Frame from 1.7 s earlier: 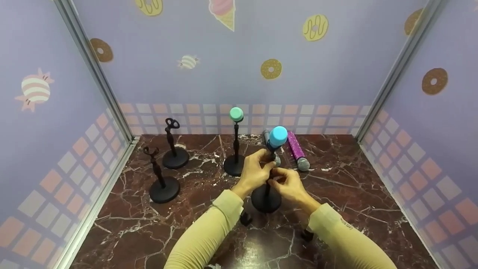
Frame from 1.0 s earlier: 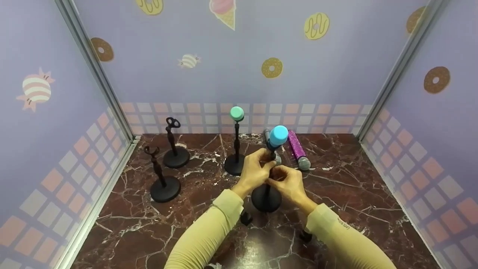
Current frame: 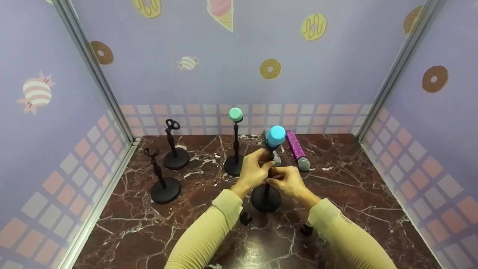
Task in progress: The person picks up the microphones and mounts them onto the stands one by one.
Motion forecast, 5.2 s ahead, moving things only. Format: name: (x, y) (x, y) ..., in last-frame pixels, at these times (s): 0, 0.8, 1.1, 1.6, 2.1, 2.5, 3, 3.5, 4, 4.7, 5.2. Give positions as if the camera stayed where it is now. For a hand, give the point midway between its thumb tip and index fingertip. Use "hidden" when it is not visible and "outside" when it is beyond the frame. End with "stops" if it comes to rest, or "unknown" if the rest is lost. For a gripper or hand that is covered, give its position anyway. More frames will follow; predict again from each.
black microphone stand: (267, 185) (267, 185) (267, 184) (268, 184) (268, 182) (268, 182) (268, 182) (268, 181) (268, 181) (286, 179) (300, 180)
blue microphone: (275, 137) (275, 138) (274, 138) (276, 138) (276, 138) (277, 139) (277, 139) (277, 140) (277, 140) (298, 141) (316, 142)
left hand: (270, 157) (270, 158) (270, 158) (266, 164) (258, 186) (260, 192) (262, 195) (262, 196) (263, 196) (278, 196) (292, 197)
right hand: (264, 174) (263, 175) (263, 175) (266, 177) (267, 187) (266, 190) (267, 195) (267, 195) (267, 195) (281, 195) (294, 196)

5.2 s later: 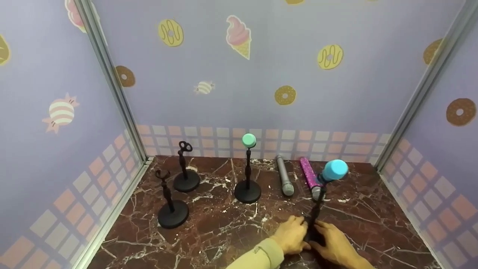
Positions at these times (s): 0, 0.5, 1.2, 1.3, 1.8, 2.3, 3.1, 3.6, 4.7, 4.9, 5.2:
black microphone stand: (315, 212) (329, 215) (341, 216) (345, 216) (355, 216) (360, 215) (360, 214) stops
blue microphone: (332, 172) (349, 174) (366, 175) (370, 176) (384, 176) (391, 175) stops
left hand: (306, 231) (317, 234) (329, 235) (332, 236) (342, 235) (347, 232) (340, 233) (319, 218) (255, 204) (244, 205) (228, 205)
right hand: (308, 230) (321, 232) (333, 233) (336, 233) (347, 233) (351, 232) (348, 239) (332, 226) (308, 194) (304, 186) (301, 180)

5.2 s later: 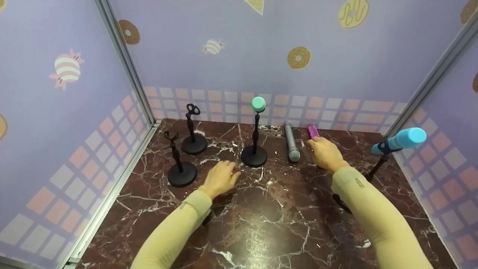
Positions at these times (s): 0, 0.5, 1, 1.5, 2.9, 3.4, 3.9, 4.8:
black microphone stand: (178, 161) (178, 161) (178, 161) (178, 161) (178, 160) (178, 160) (180, 161) (200, 166)
gray microphone: (291, 142) (291, 142) (291, 142) (291, 142) (287, 149) (287, 151) (283, 153) (281, 158)
left hand: (235, 168) (210, 175) (181, 172) (173, 151) (173, 151) (174, 150) (176, 152) (200, 153)
right hand: (308, 146) (301, 143) (295, 142) (289, 144) (283, 153) (282, 151) (279, 150) (276, 157)

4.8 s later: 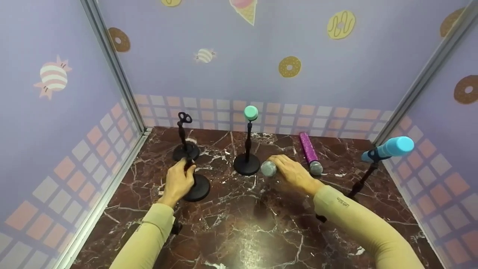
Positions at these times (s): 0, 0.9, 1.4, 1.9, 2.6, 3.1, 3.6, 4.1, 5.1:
black microphone stand: (192, 175) (211, 178) (226, 182) (239, 186) (251, 191) (251, 191) (251, 192) (251, 192) (256, 192)
gray microphone: (274, 166) (273, 164) (269, 163) (265, 158) (261, 158) (259, 161) (258, 165) (257, 169) (264, 165)
left hand: (192, 162) (212, 166) (227, 170) (240, 175) (253, 181) (256, 176) (256, 178) (256, 178) (260, 178)
right hand: (269, 165) (266, 160) (262, 160) (258, 154) (252, 156) (251, 159) (253, 161) (253, 163) (256, 163)

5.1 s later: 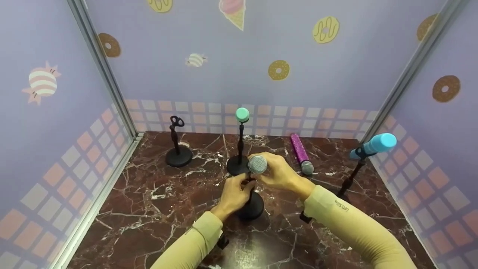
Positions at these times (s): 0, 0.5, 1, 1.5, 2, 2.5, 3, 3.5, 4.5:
right hand: (249, 164) (255, 172) (251, 192) (248, 196) (249, 197) (246, 201) stops

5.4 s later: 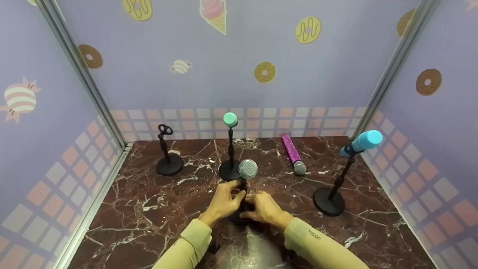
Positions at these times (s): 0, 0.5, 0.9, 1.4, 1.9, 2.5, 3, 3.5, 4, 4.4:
left hand: (243, 186) (244, 187) (245, 186) (240, 185) (242, 186) (244, 184) (243, 182) (245, 178) (247, 177) (246, 174)
right hand: (239, 205) (240, 207) (240, 207) (238, 204) (239, 205) (241, 207) (239, 204) (240, 203) (243, 206) (244, 190)

